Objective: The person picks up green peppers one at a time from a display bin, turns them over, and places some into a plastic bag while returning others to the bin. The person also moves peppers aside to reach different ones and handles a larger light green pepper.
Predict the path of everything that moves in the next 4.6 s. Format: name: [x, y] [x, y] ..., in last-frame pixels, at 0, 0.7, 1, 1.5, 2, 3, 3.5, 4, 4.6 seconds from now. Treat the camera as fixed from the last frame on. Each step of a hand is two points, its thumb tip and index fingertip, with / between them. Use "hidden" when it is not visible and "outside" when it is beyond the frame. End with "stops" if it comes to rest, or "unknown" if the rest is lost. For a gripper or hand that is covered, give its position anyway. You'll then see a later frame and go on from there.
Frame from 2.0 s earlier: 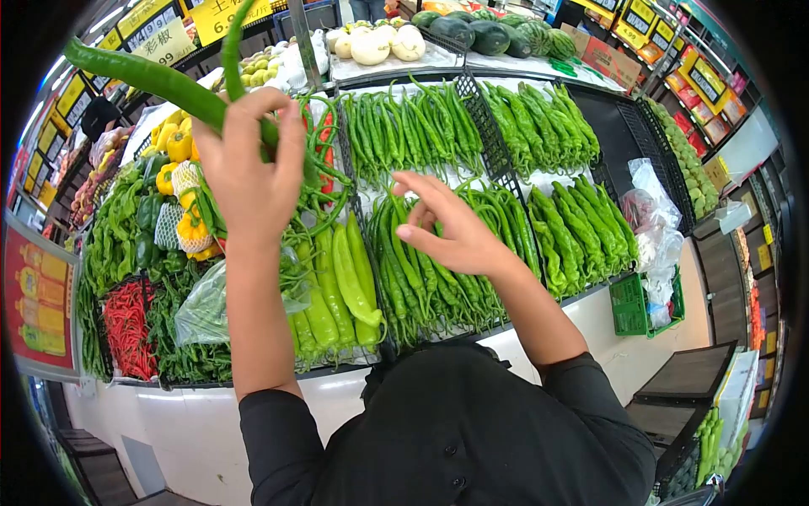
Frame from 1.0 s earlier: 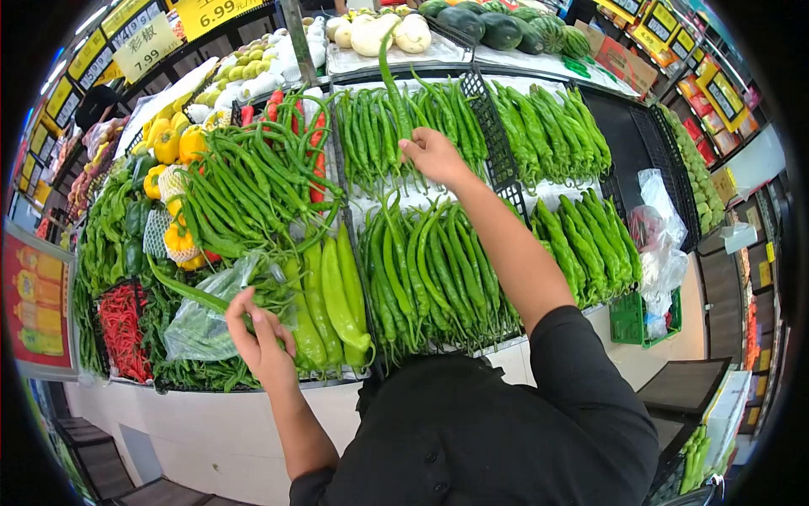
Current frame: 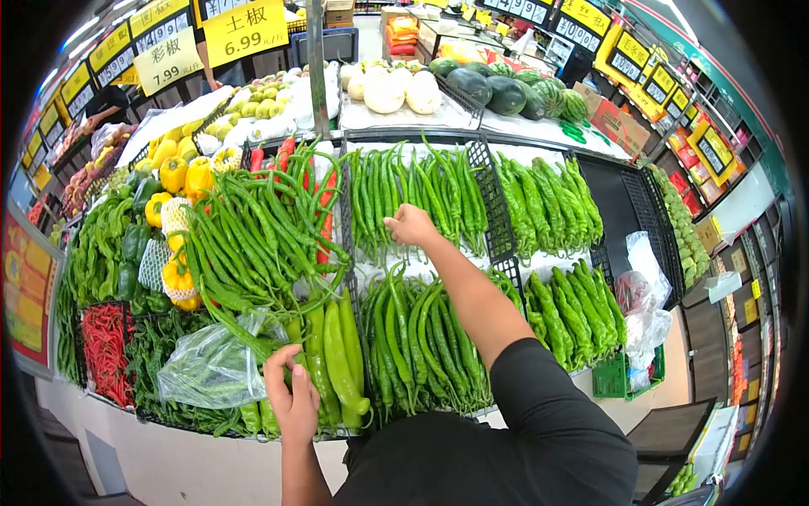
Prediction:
long green pepper: [240, 333] [386, 276] [432, 214] [412, 186] [412, 189] hidden hidden hidden hidden
long green pepper: hidden hidden hidden hidden hidden hidden [221, 209] [335, 248] [440, 259]
left hand: [298, 367]/[295, 349] [413, 301]/[421, 276] [364, 316]/[364, 280] [291, 357]/[297, 338] [297, 356]/[301, 339] [268, 225]/[261, 220] [253, 209]/[240, 199] [383, 306]/[366, 262] [453, 356]/[451, 316]
right hand: [385, 222]/[396, 223] [415, 380]/[413, 370] [438, 286]/[441, 284] [401, 222]/[411, 218] [403, 230]/[414, 219] [534, 344]/[532, 330] [515, 354]/[513, 341] [446, 363]/[443, 336] [454, 341]/[461, 333]

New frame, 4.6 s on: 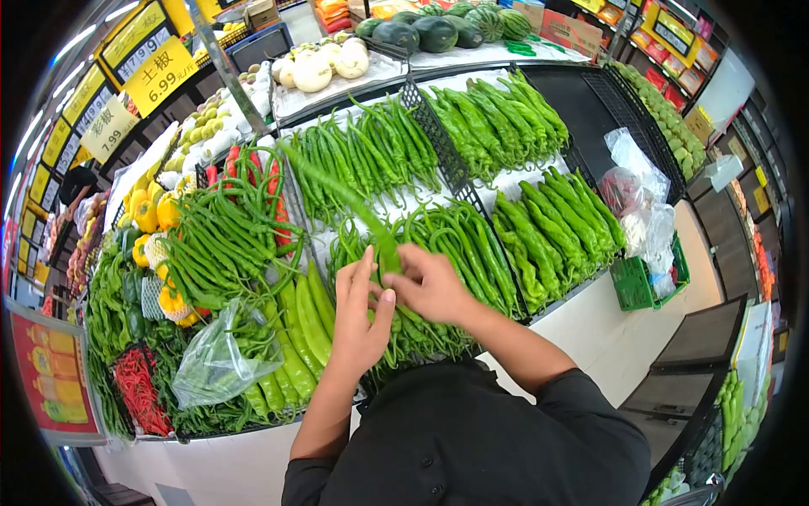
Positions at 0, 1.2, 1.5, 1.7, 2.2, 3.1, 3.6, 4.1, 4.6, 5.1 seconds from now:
long green pepper: [351, 202] [359, 148] hidden hidden hidden hidden hidden hidden hidden hidden
long green pepper: hidden hidden hidden hidden [237, 242] [232, 252] [373, 186] [366, 130] [358, 140] hidden
left hand: [387, 293]/[370, 253] [320, 320]/[303, 293] [225, 317]/[217, 295] [188, 277]/[187, 263] [274, 256]/[276, 257] [266, 308]/[272, 303] [375, 344]/[376, 320] [323, 354]/[323, 336] [309, 333]/[310, 320] [203, 332]/[204, 321]
right hand: [390, 278]/[398, 268] [357, 185]/[366, 174] [356, 182]/[360, 161] [393, 195]/[388, 180] [475, 255]/[467, 236] [388, 305]/[375, 289] [376, 224]/[380, 237] [366, 154]/[374, 147] [363, 171]/[368, 156] [401, 196]/[399, 184]

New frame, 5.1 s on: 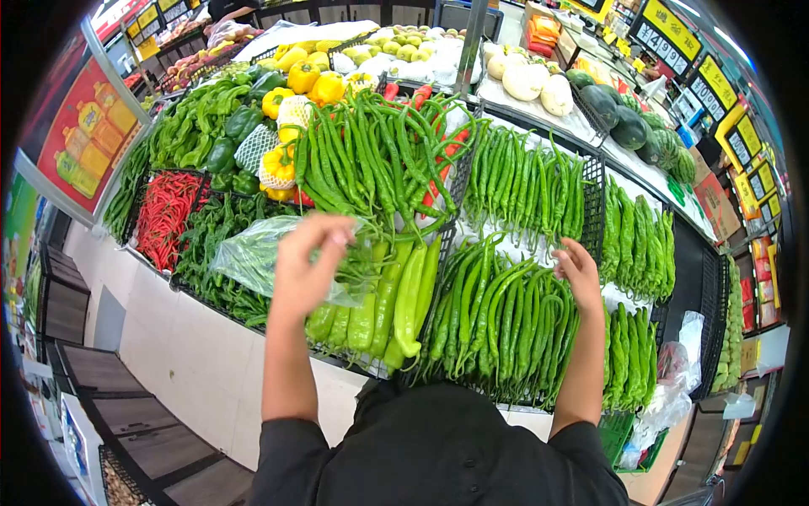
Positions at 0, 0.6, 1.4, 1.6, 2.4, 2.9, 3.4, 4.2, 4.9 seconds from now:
long curved green pepper: [319, 200] [326, 186] [444, 212] [454, 225] [568, 166] [534, 174] [539, 184] stops
long green pepper: hidden hidden hidden hidden hidden hidden hidden [365, 145] [360, 110]
left hand: [341, 235]/[350, 225] [331, 172]/[313, 164] [469, 269]/[466, 229] [498, 292]/[492, 252] [433, 297]/[439, 280] [431, 282]/[436, 273] [389, 235]/[397, 225] [384, 177]/[373, 155] [368, 119]/[371, 113]
right hand: [562, 253]/[562, 241] [581, 334]/[582, 320] [495, 347]/[498, 314] [481, 352]/[492, 318] [566, 201]/[570, 202] [532, 210]/[542, 207] [547, 226]/[553, 214] [578, 332]/[581, 317] [552, 337]/[551, 320]

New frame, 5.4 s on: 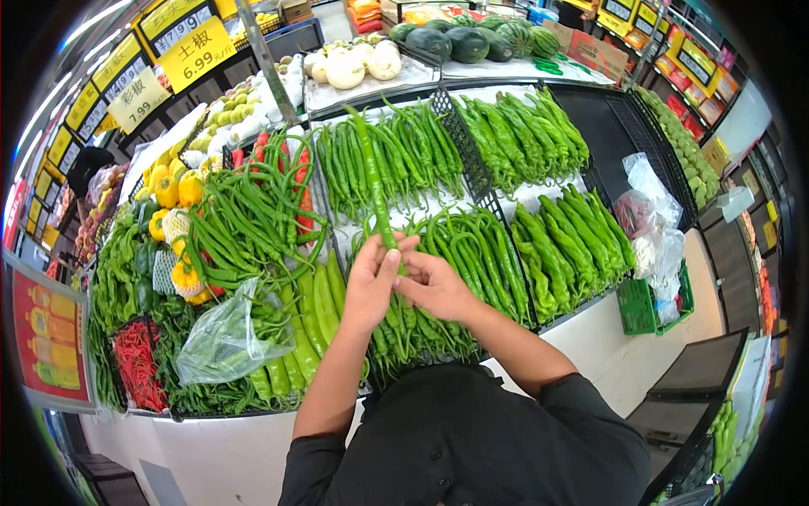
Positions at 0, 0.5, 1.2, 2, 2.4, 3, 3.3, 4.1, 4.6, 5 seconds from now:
long green pepper: [375, 183] [350, 140] [329, 164] hidden hidden hidden hidden hidden hidden hidden
long green pepper: hidden hidden hidden hidden [247, 200] [320, 187] [361, 199] [332, 152] [328, 166] hidden
left hand: [395, 250]/[400, 236] [318, 309]/[316, 291] [313, 307]/[314, 296] [248, 224]/[250, 216] [270, 204]/[270, 206] [343, 239]/[347, 228] [366, 251]/[346, 217] [304, 316]/[294, 299] [308, 312]/[300, 297] [237, 316]/[234, 303]
right hand: [392, 280]/[385, 268] [347, 167]/[358, 170] [334, 201]/[334, 187] [469, 241]/[463, 229] [468, 278]/[461, 264] [379, 280]/[370, 259] [374, 268]/[377, 268] [332, 190]/[342, 186] [337, 201]/[337, 196] [393, 190]/[388, 184]

